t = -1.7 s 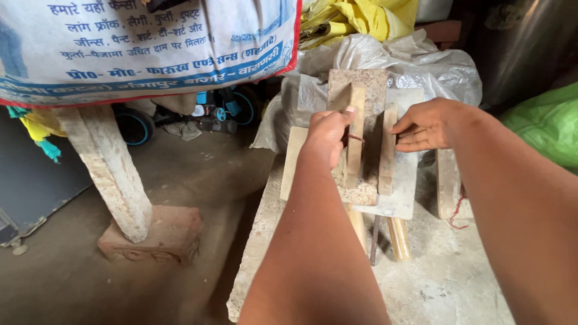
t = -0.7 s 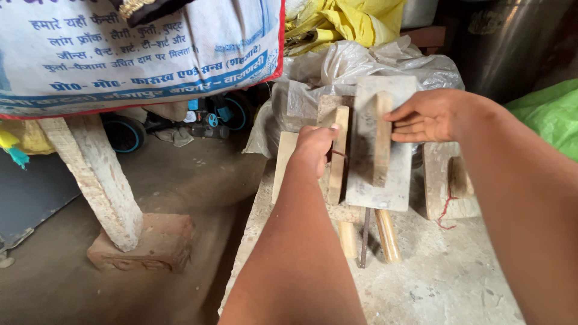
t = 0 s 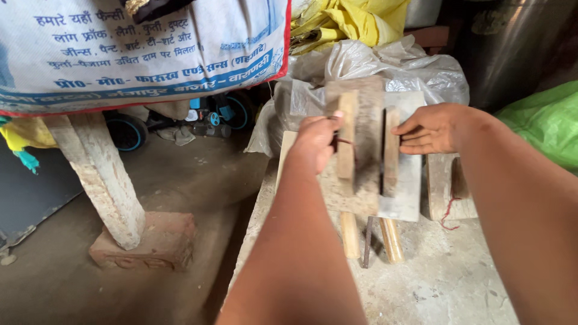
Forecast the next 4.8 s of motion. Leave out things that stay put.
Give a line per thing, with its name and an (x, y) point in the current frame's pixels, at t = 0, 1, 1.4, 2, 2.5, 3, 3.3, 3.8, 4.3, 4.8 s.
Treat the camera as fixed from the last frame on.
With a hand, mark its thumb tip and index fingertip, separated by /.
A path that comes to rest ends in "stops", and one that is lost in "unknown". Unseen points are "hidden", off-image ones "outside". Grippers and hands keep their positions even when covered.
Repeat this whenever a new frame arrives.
speckled brown plastering float with red thread: (350, 146) (336, 159) (301, 147) (348, 147) (288, 145) (339, 151) (316, 146) (326, 137) (320, 142) (309, 140)
grey metal finishing trowel with wooden handle: (395, 153) (379, 146) (410, 148) (395, 148) (432, 140) (378, 138) (407, 139) (409, 152) (416, 150) (416, 146)
left hand: (340, 113)/(344, 122) (338, 127)/(334, 134) (296, 116)/(297, 125) (346, 113)/(342, 128) (285, 112)/(281, 119) (341, 119)/(326, 124) (315, 113)/(313, 121) (334, 120)/(329, 122) (328, 121)/(324, 125) (316, 118)/(315, 121)
right hand: (397, 133)/(400, 130) (388, 117)/(390, 116) (416, 123)/(417, 122) (397, 125)/(400, 122) (439, 116)/(441, 115) (386, 113)/(386, 114) (417, 114)/(417, 112) (410, 134)/(414, 130) (415, 132)/(421, 126) (418, 132)/(426, 125)

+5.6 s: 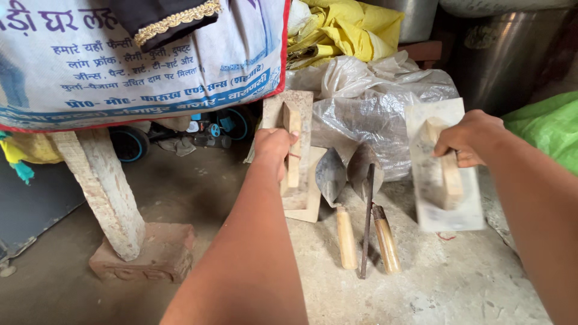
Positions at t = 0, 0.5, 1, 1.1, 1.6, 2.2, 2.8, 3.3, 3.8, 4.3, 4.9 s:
speckled brown plastering float with red thread: (288, 149) (309, 155) (316, 146) (314, 146) (306, 139) (310, 155) (312, 157) (319, 157) (338, 164) (327, 156) (341, 168)
grey metal finishing trowel with wooden handle: (444, 165) (420, 152) (418, 113) (417, 113) (435, 119) (420, 152) (422, 152) (413, 170) (429, 170) (426, 170) (395, 164)
left hand: (297, 132)/(297, 138) (320, 171)/(327, 158) (329, 163)/(336, 157) (328, 162)/(334, 155) (325, 144)/(319, 133) (325, 141)/(313, 139) (328, 141)/(321, 144) (328, 144)/(323, 143) (333, 140)/(333, 143) (345, 149)/(322, 143) (353, 150)/(346, 152)
right hand: (435, 152)/(446, 144) (415, 157)/(426, 135) (411, 136)/(398, 121) (410, 135)/(395, 122) (426, 110)/(453, 109) (414, 132)/(422, 131) (416, 136)/(424, 135) (405, 155)/(410, 153) (424, 160)/(442, 149) (416, 155)/(441, 139) (396, 146)/(409, 143)

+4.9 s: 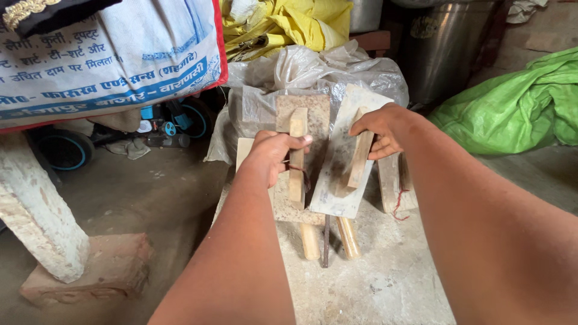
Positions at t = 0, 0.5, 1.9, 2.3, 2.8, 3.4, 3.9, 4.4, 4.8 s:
speckled brown plastering float with red thread: (299, 158) (273, 153) (297, 158) (252, 151) (292, 161) (255, 158) (268, 165) (288, 162) (272, 159)
grey metal finishing trowel with wooden handle: (352, 151) (372, 146) (339, 154) (378, 154) (338, 161) (363, 158) (373, 161) (360, 156) (363, 155)
left hand: (309, 140)/(304, 142) (284, 136)/(279, 139) (307, 142)/(296, 146) (265, 137)/(262, 137) (302, 143)/(295, 143) (268, 142)/(262, 142) (279, 145)/(273, 142) (300, 145)/(294, 142) (281, 144)/(276, 141)
right hand: (351, 133)/(364, 129) (362, 134)/(367, 128) (334, 136)/(351, 130) (368, 135)/(380, 129) (332, 142)/(347, 134) (356, 140)/(370, 131) (364, 136)/(370, 133) (351, 140)/(360, 131) (357, 136)/(367, 130)

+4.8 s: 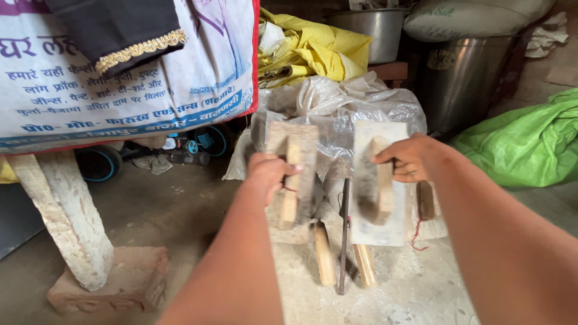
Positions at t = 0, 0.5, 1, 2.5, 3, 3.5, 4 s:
speckled brown plastering float with red thread: (291, 182) (296, 179) (280, 176) (307, 185) (254, 183) (284, 181) (297, 178)
grey metal finishing trowel with wooden handle: (380, 182) (373, 184) (411, 183) (366, 190) (408, 191) (392, 188) (380, 184)
left hand: (299, 169)/(295, 165) (307, 169)/(300, 166) (291, 164)/(286, 164) (315, 172)/(304, 171) (270, 170)/(249, 167) (291, 167)/(285, 163) (306, 160)/(290, 161)
right hand: (375, 164)/(384, 158) (365, 166)/(379, 157) (400, 164)/(414, 157) (357, 173)/(368, 170) (392, 174)/(408, 170) (382, 171)/(398, 166) (370, 163)/(387, 163)

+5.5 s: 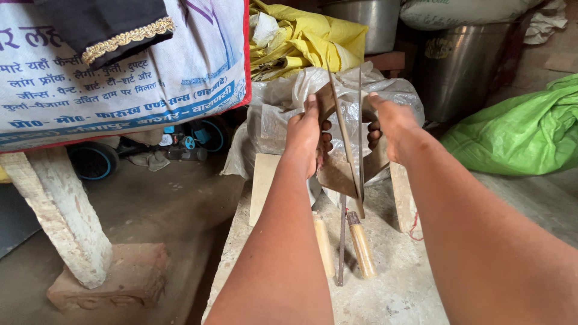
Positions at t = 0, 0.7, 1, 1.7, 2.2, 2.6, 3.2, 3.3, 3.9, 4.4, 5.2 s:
speckled brown plastering float with red thread: (340, 143) (335, 142) (310, 134) (306, 150) (287, 135) (332, 169) (295, 121) (296, 122) (341, 126) (340, 94) (302, 99)
grey metal finishing trowel with wooden handle: (366, 140) (366, 151) (371, 156) (431, 100) (416, 178) (463, 59) (373, 115) (374, 128) (375, 93) (394, 85) (420, 96)
left hand: (312, 95)/(322, 119) (314, 86)/(320, 112) (287, 86)/(299, 110) (290, 95)/(301, 120) (256, 99)/(270, 115) (299, 122)/(307, 143) (260, 80)/(281, 88) (266, 82)/(283, 97) (324, 62)/(336, 91) (301, 34)/(318, 71) (293, 42)/(277, 57)
right hand: (372, 95)/(371, 114) (364, 109)/(364, 126) (364, 113)/(366, 131) (476, 73)/(458, 83) (384, 132)/(388, 151) (518, 18)/(501, 36) (378, 69)/(374, 84) (372, 75)/(369, 89) (374, 45)/(377, 61) (413, 41)/(407, 52) (411, 53)/(441, 61)

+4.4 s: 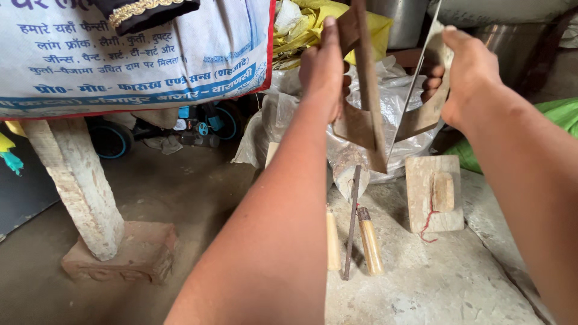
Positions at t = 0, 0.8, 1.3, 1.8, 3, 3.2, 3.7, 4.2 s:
speckled brown plastering float with red thread: (363, 86) (323, 88) (374, 112) (353, 78) (359, 105) (382, 111) (373, 113) (327, 113)
grey metal finishing trowel with wooden handle: (421, 79) (449, 92) (504, 51) (443, 101) (420, 105) (402, 101) (397, 107) (425, 103)
left hand: (328, 21)/(342, 60) (320, 29)/(301, 44) (422, 87)/(391, 59) (317, 9)/(332, 48) (331, 48)/(338, 82) (364, 44)/(361, 82) (354, 48)/(348, 78) (296, 56)/(300, 90)
right hand: (447, 33)/(439, 45) (444, 45)/(476, 55) (453, 21)/(497, 8) (488, 52)/(454, 62) (462, 57)/(451, 79) (425, 54)/(418, 82) (423, 52)/(418, 77) (461, 49)/(440, 68)

